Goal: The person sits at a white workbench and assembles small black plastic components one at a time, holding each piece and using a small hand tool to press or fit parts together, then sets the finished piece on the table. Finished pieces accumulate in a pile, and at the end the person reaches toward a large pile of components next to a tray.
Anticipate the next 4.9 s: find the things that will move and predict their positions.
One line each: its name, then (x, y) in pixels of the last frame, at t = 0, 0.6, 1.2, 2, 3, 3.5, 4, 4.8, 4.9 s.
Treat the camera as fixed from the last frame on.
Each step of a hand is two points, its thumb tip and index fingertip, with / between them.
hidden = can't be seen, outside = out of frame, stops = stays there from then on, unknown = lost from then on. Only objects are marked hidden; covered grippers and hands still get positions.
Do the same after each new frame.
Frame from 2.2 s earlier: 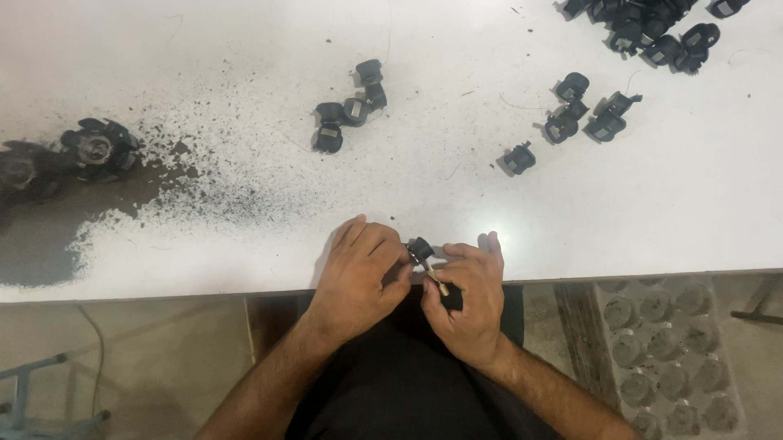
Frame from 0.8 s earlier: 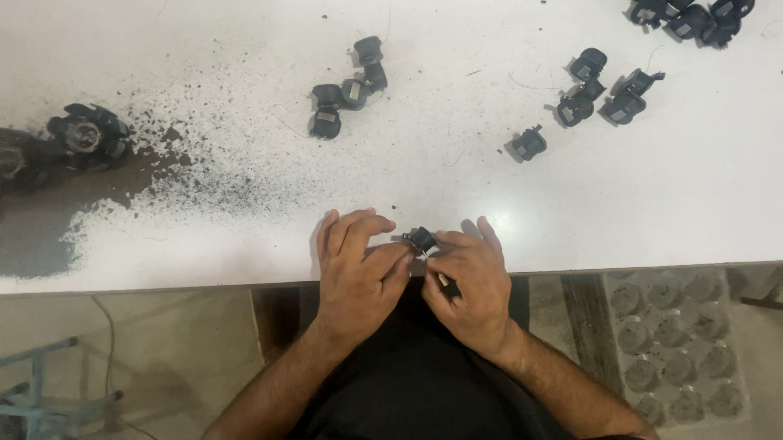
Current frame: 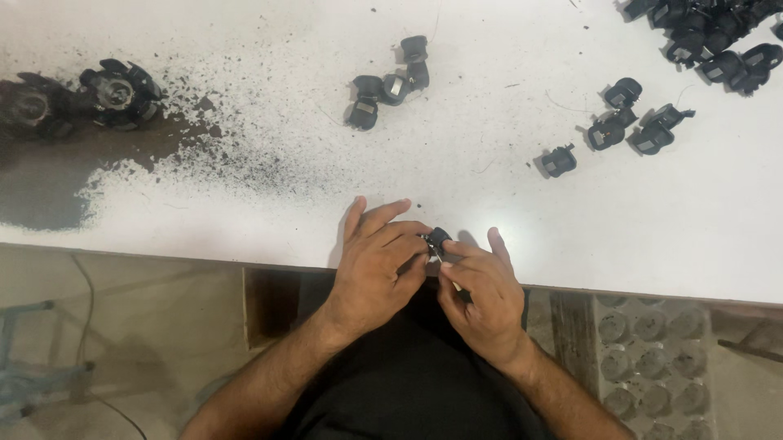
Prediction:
small knife with pale handle: (450, 277) (461, 217) (454, 230) (458, 235) (511, 227) (487, 225) (469, 232) (457, 288) (459, 290)
small black plastic bobbin: (438, 242) (432, 238) (436, 250) (437, 257) (489, 202) (540, 105) stops
small black plastic bobbin: (362, 115) (362, 115) (362, 115) (362, 115) (362, 115) (401, 209) (449, 251) stops
left hand: (421, 261)/(425, 256) (415, 250)/(442, 212) (409, 260)/(414, 251) (414, 264)/(411, 256) (415, 222)/(409, 207) (406, 217)/(385, 206) (425, 272)/(439, 243) (433, 267)/(433, 259) (432, 269)/(435, 261)
right hand: (445, 271)/(447, 267) (438, 268)/(455, 230) (432, 268)/(447, 241) (438, 279)/(448, 249) (507, 237)/(515, 228) (470, 262)/(474, 238) (439, 269)/(458, 244) (446, 285)/(458, 281) (449, 285)/(458, 278)

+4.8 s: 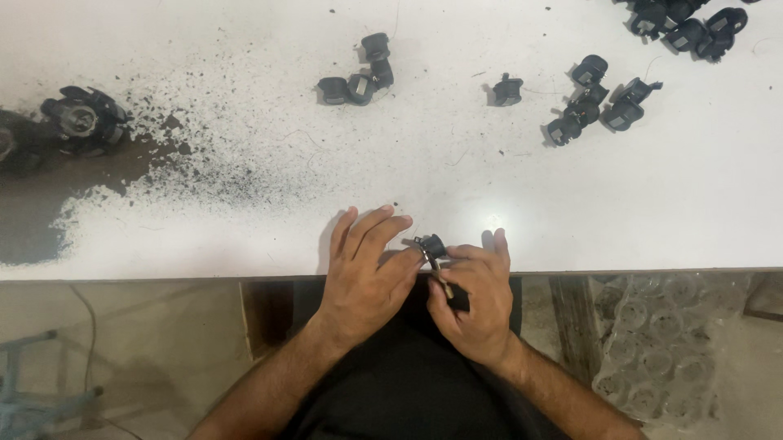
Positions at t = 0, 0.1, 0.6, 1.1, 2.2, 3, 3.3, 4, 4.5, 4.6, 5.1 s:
small knife with pale handle: (443, 282) (445, 284) (444, 287) (439, 286) (460, 215) (441, 227) (442, 229) (445, 290) (482, 227) (528, 208) (459, 224)
small black plastic bobbin: (432, 247) (433, 247) (433, 248) (430, 247) (426, 240) (420, 249) (419, 251) (433, 261) (462, 221) (513, 174) (551, 135)
small black plastic bobbin: (333, 90) (333, 90) (333, 90) (333, 90) (333, 90) (333, 90) (333, 90) (333, 90) (333, 90) (333, 90) (389, 202)
left hand: (418, 263)/(416, 255) (416, 265)/(418, 257) (426, 267)/(425, 262) (414, 262)/(414, 255) (410, 254)/(407, 227) (405, 261)/(407, 251) (401, 251)/(397, 245) (417, 271)/(408, 266) (406, 243)/(401, 242) (355, 167)/(339, 138) (388, 223)/(382, 208)
right hand: (433, 280)/(443, 275) (436, 279)/(443, 272) (432, 280)/(441, 274) (433, 282)/(439, 281) (434, 268)/(449, 229) (421, 269)/(431, 244) (424, 273)/(433, 245) (436, 288)/(444, 286) (469, 238)/(475, 237) (524, 215)/(534, 212) (471, 253)/(448, 236)

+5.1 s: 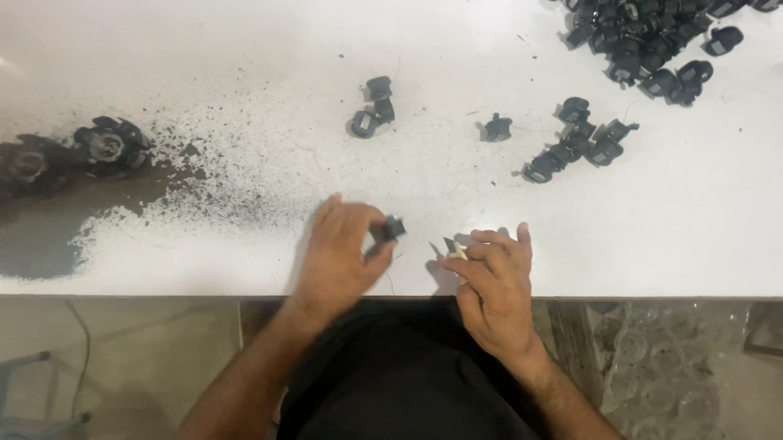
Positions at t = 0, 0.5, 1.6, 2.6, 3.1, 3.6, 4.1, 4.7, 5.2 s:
small knife with pale handle: (455, 251) (442, 249) (461, 270) (452, 259) (443, 304) (439, 301) (438, 304) (433, 297) (459, 264)
small black plastic bobbin: (389, 229) (418, 270) (433, 266) (428, 270) stops
left hand: (388, 248)/(383, 234) (402, 305)/(402, 283) (423, 281)/(431, 263) (397, 315)/(384, 305) (416, 287)/(413, 273) (413, 286)/(413, 278) (415, 283)/(414, 281) (414, 288)/(414, 284) (412, 285)/(400, 261)
right hand: (467, 278)/(444, 261) (418, 292)/(428, 257) (448, 292)/(454, 284) (428, 289)/(446, 274) (436, 305)/(447, 297) (432, 301)/(440, 298) (431, 303)/(438, 300) (432, 301)/(435, 302) (455, 283)/(449, 274)

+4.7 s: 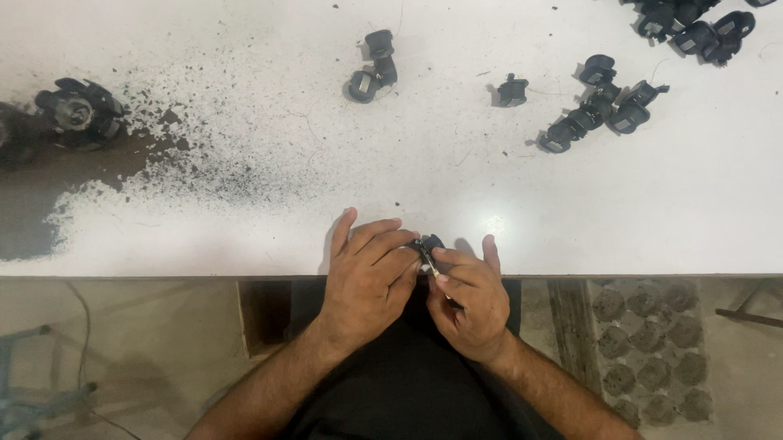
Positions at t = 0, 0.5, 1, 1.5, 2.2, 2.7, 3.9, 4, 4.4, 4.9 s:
small knife with pale handle: (437, 274) (464, 240) (452, 228) (445, 233) (443, 286) (507, 210) (447, 229) (448, 231) (450, 234) (442, 284)
small black plastic bobbin: (429, 247) (429, 245) (428, 249) (423, 255) (432, 258) (515, 163) (541, 137) stops
small black plastic bobbin: (362, 86) (362, 86) (362, 86) (362, 86) (362, 86) (362, 86) (430, 251) stops
left hand: (416, 264)/(416, 261) (415, 262)/(401, 236) (402, 260)/(402, 255) (402, 257)/(398, 248) (414, 270)/(405, 271) (380, 130)/(347, 85) (406, 276)/(429, 233) (411, 268)/(430, 243) (398, 286)/(401, 272) (412, 267)/(410, 254)
right hand: (435, 278)/(439, 279) (459, 259)/(454, 251) (428, 265)/(442, 240) (426, 274)/(435, 248) (436, 285)/(443, 279) (506, 221)/(517, 213) (427, 268)/(439, 239) (428, 269)/(440, 243) (427, 272)/(442, 247) (434, 286)/(447, 281)

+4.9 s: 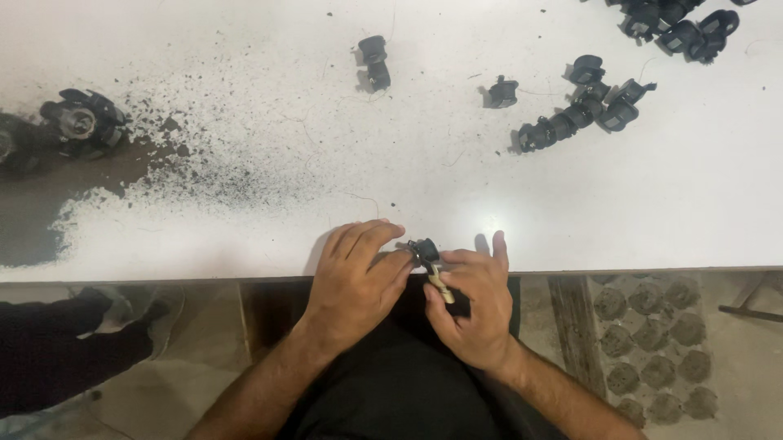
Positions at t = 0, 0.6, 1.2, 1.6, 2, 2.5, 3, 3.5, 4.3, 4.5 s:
small knife with pale handle: (439, 284) (434, 281) (430, 282) (428, 272) (456, 223) (443, 232) (441, 232) (442, 232) (433, 279) (457, 240)
small black plastic bobbin: (425, 252) (424, 253) (420, 254) (420, 252) (421, 248) (421, 254) (418, 255) (420, 256) (425, 257) (444, 226)
left hand: (409, 267)/(407, 255) (419, 272)/(419, 266) (410, 268)/(410, 259) (407, 270)/(409, 261) (399, 256)/(398, 237) (396, 263)/(396, 256) (390, 264)/(391, 259) (394, 259)/(392, 254) (408, 272)/(401, 266) (405, 245)/(402, 246)
right hand: (431, 285)/(444, 280) (426, 281)/(434, 276) (427, 288)/(430, 283) (431, 278)/(429, 279) (427, 273)/(443, 238) (420, 273)/(434, 248) (418, 273)/(430, 248) (423, 275)/(429, 247) (429, 286)/(431, 282) (452, 247)/(457, 245)

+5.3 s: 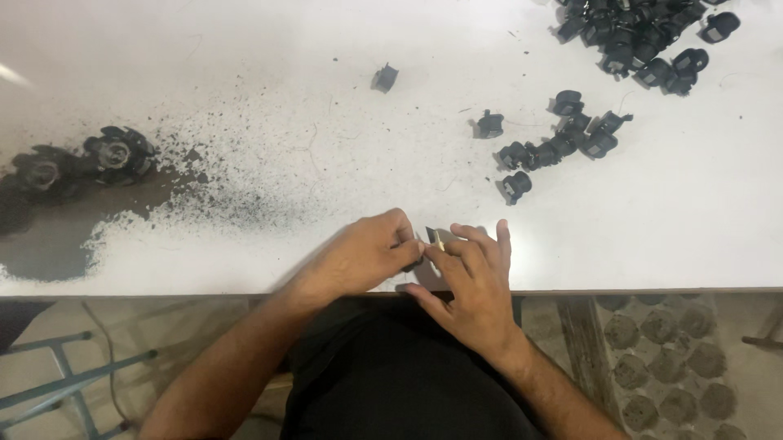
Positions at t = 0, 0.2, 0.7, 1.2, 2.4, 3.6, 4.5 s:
small knife with pale handle: (437, 240) (440, 251) (449, 250) (444, 252) (459, 257) (435, 298) (434, 293)
left hand: (421, 240)/(405, 243) (417, 245)/(404, 263) (417, 291)/(426, 265) (426, 303)/(456, 273) (416, 293)/(418, 269) (412, 276)/(408, 271) (404, 278)/(404, 266)
right hand: (413, 290)/(428, 251) (420, 284)/(431, 260) (431, 284)/(441, 261) (430, 287)/(438, 268) (446, 282)/(446, 270) (428, 293)/(432, 288) (429, 290)/(427, 285)

